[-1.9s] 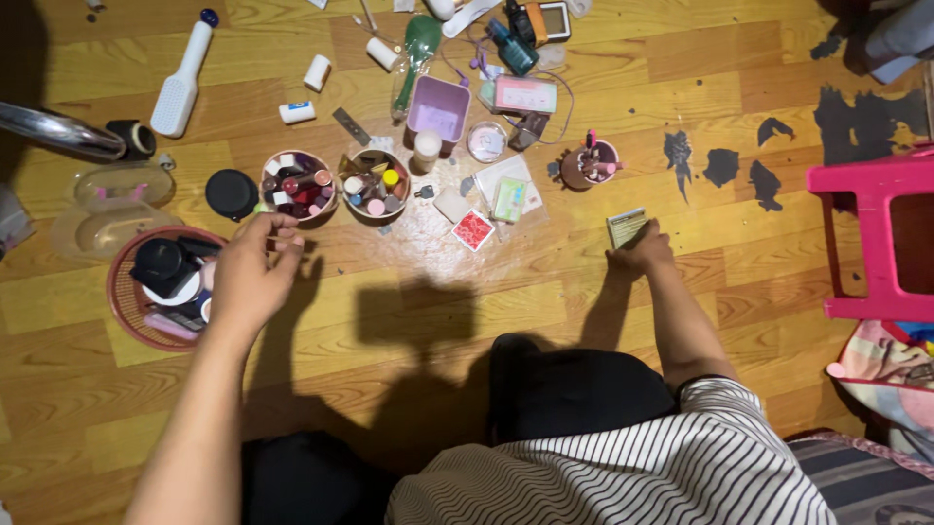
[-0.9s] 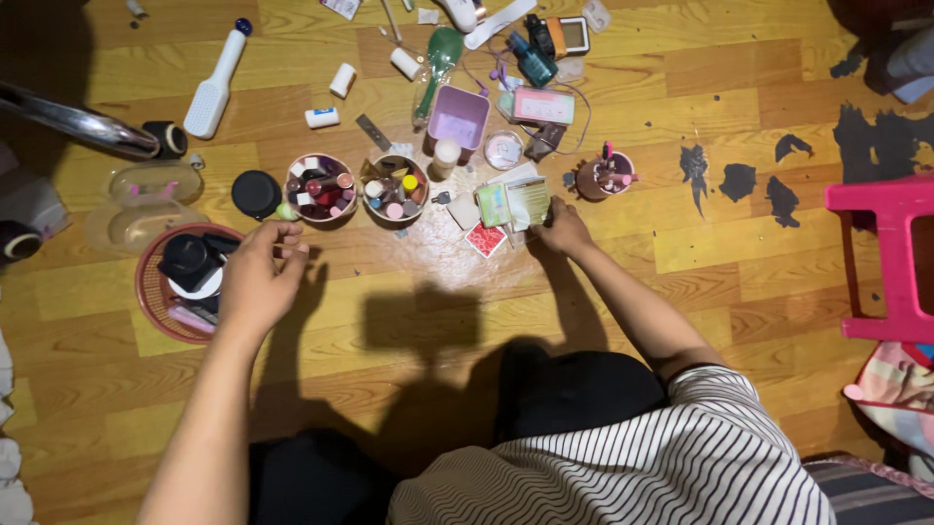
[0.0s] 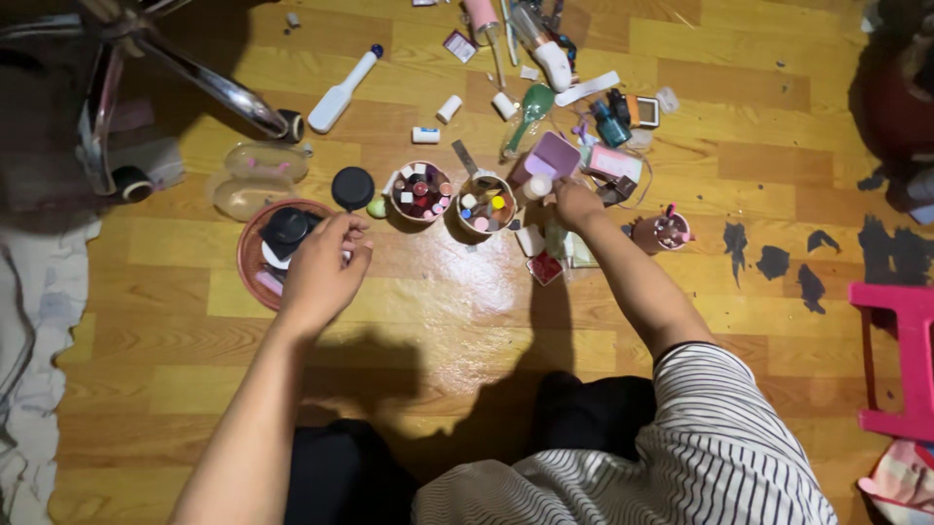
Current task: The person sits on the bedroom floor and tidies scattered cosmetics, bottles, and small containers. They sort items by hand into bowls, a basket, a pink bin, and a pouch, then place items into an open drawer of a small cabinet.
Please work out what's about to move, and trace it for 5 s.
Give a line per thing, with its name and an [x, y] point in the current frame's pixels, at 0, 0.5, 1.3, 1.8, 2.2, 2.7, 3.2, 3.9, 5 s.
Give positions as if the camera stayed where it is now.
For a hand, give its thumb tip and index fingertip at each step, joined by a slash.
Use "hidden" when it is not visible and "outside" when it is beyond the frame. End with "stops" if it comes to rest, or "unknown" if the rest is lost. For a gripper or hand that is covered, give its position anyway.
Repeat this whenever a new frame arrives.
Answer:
lilac square plastic bin: [549, 159] [572, 111] [340, 146] [239, 152] [202, 170] [249, 149] [310, 155] [398, 86] [442, 84]
white brush with blue tip: [343, 90] [343, 90] [343, 90] [343, 90] [345, 81] [352, 5] [291, 90] [385, 45] [453, 53]
white and rose-gold beauty device: [544, 51] [544, 51] [544, 51] [544, 51] [544, 51] [544, 51] [544, 51] [537, 54] [497, 64]
left hand: [366, 243]/[362, 227] [354, 233]/[347, 211] [360, 192]/[305, 133] [278, 179]/[198, 163] [244, 195]/[157, 177] [279, 182]/[202, 141] [333, 182]/[270, 149] [423, 115]/[372, 80] [471, 84]/[430, 55]
right hand: [545, 199]/[548, 180] [570, 138]/[569, 138] [389, 164]/[364, 150] [409, 117]/[389, 98] [320, 117]/[300, 101] outside [275, 67]/[263, 8] [543, 55]/[563, 48] [529, 51]/[508, 11]

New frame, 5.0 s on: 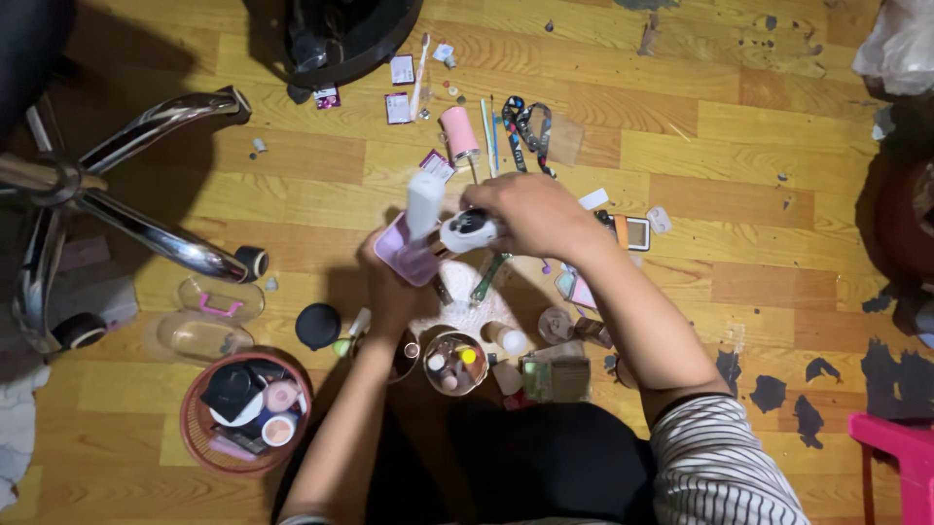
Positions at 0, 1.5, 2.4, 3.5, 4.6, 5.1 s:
lilac square plastic bin: [407, 251] [350, 244] [354, 233] [362, 237] [377, 229] [374, 227]
white brush with blue tip: [423, 204] [324, 208] [314, 209] [325, 224] [337, 225] [352, 231]
white and rose-gold beauty device: [467, 232] [352, 224] [356, 215] [361, 211] [379, 212] [380, 213]
pink bottle with thin tube: [458, 133] [458, 133] [458, 133] [407, 227] [442, 203] [435, 191]
left hand: [438, 252]/[394, 223] [334, 223]/[321, 191] [362, 236]/[314, 193] [366, 229]/[324, 217] [371, 238]/[340, 215] [380, 235]/[339, 211]
right hand: [496, 248]/[472, 208] [370, 237]/[344, 204] [422, 188]/[413, 149] [424, 244]/[420, 210] [448, 201]/[456, 201] [428, 214]/[442, 200]

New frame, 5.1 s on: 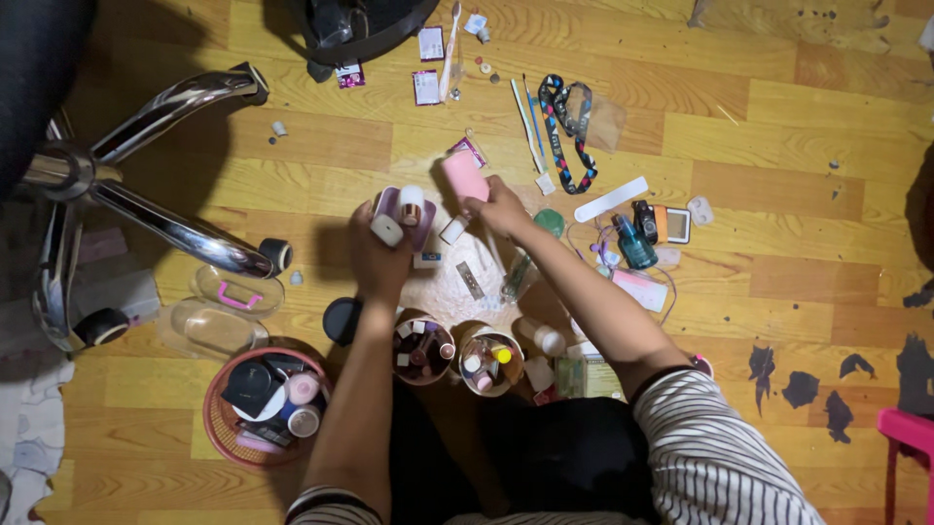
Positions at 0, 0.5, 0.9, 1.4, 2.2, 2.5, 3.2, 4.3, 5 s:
lilac square plastic bin: [404, 219] [404, 221] [403, 219] [403, 219] [403, 219] [403, 219] [406, 220] [491, 137] [493, 147]
white brush with blue tip: [387, 227] [382, 241] [409, 247] [409, 247] [409, 247] [409, 247] [424, 253] [540, 146] [554, 158]
white and rose-gold beauty device: [412, 204] [409, 217] [434, 222] [434, 222] [434, 222] [434, 222] [416, 212] [547, 121] [557, 123]
pink bottle with thin tube: [466, 178] [464, 173] [436, 89] outside outside stops
black tiered corner rack: [362, 23] [362, 23] [362, 23] [362, 23] [362, 23] [362, 23] [362, 23] outside outside
left hand: [412, 227]/[370, 202] [415, 246]/[375, 200] [377, 252]/[352, 204] [363, 245]/[343, 206] [355, 241]/[342, 215] [352, 239]/[342, 216] [395, 221]/[402, 208] outside [342, 43]/[337, 35]
right hand: [460, 203]/[474, 188] [462, 173]/[463, 188] [440, 85]/[435, 109] outside/[384, 14] [393, 19]/[386, 2] [477, 151]/[472, 138] [477, 248]/[474, 199] [490, 169]/[503, 142] [502, 182]/[514, 151]

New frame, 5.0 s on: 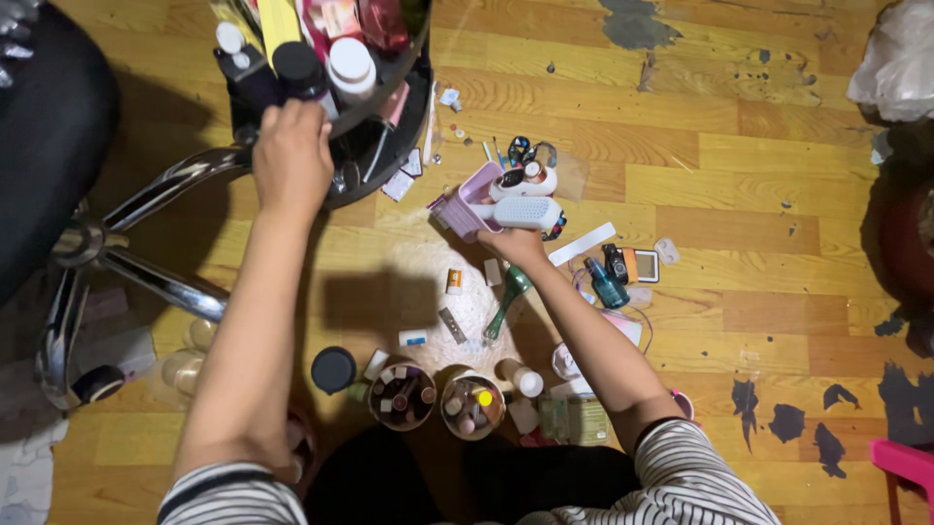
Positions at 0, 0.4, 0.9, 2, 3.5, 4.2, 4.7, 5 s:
pink bottle with thin tube: [394, 105] [394, 105] hidden hidden hidden [348, 223] [351, 223] [353, 218]
black tiered corner rack: [333, 88] [296, 155] [287, 158] stops
thin-framed eyeglasses: hidden hidden hidden hidden [471, 244] [448, 218] [452, 227] [453, 227]
left hand: [326, 127]/[321, 121] [286, 235]/[281, 230] [382, 233]/[369, 212] [338, 262]/[316, 260] [331, 177]/[304, 155] [348, 235]/[339, 225] [324, 199]/[303, 183] [315, 214]/[307, 207]
right hand: [477, 235]/[487, 206] [465, 236]/[473, 207] [464, 240]/[470, 209] [372, 176]/[385, 169] [462, 250]/[466, 220] [446, 232]/[447, 207] [455, 236]/[456, 216] [455, 237]/[455, 217]

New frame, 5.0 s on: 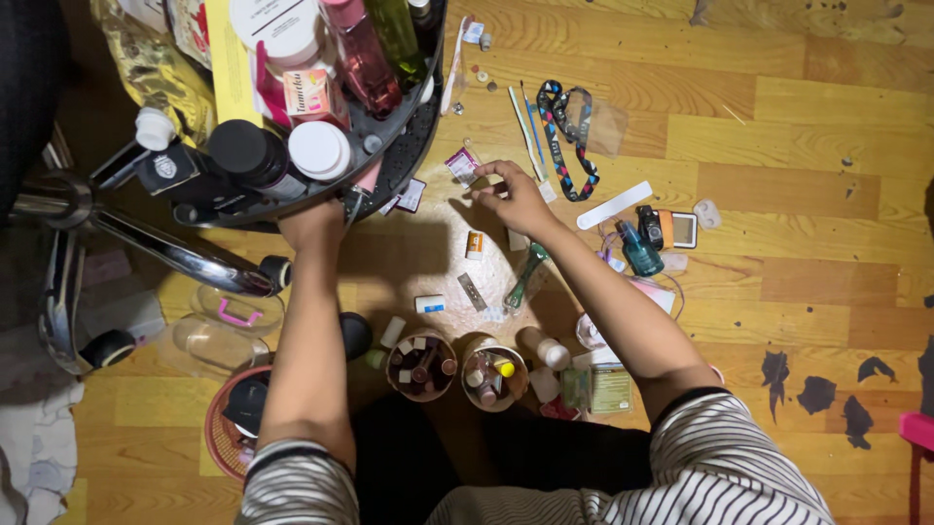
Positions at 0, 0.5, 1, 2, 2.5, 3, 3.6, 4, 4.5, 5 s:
thin-framed eyeglasses: [476, 185] [442, 208] [476, 191] [471, 193] [440, 206] hidden hidden hidden hidden hidden
left hand: [325, 170]/[315, 161] [416, 199]/[409, 202] [375, 169]/[354, 149] [330, 232]/[330, 232] [414, 229]/[404, 214] [351, 174]/[345, 164] [333, 125]/[335, 114] [345, 177]/[343, 170] [358, 200]/[337, 185] [385, 185]/[371, 139]
right hand: [478, 196]/[478, 174] [444, 190]/[444, 188] [487, 183]/[488, 183] [472, 186]/[472, 185] [441, 208]/[442, 199] [469, 192]/[468, 185] [477, 195]/[474, 190] [482, 193]/[479, 190] [486, 198]/[482, 194] [496, 206]/[494, 203]

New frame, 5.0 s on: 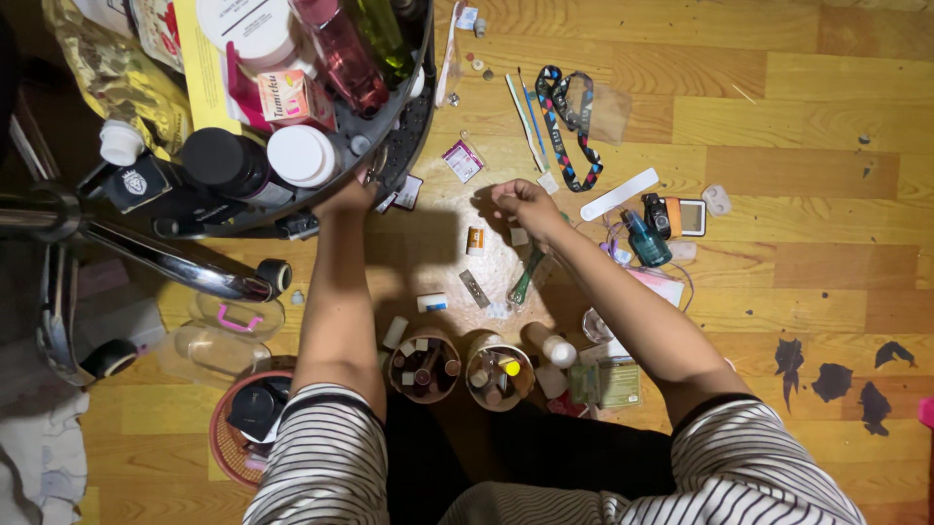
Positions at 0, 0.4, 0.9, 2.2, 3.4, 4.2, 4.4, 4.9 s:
teal spray bottle: [645, 241] [645, 241] hidden [522, 158] [351, 85] [331, 106] stops
green hairbrush: [531, 262] [531, 262] [531, 262] [531, 262] [531, 262] [539, 251] [534, 255] [526, 201]
left hand: [382, 181]/[366, 134] [377, 172]/[347, 141] [367, 196]/[332, 183] [370, 285]/[354, 263] [360, 238]/[311, 172] [436, 284]/[433, 250] [422, 282]/[413, 254] [413, 279]/[404, 253]
right hand: [497, 199]/[495, 195] [489, 198]/[486, 196] [587, 167]/[588, 158] [531, 166]/[542, 138] [343, 107]/[369, 57] [565, 243]/[548, 209] [553, 254]/[534, 223] [558, 219]/[553, 205]

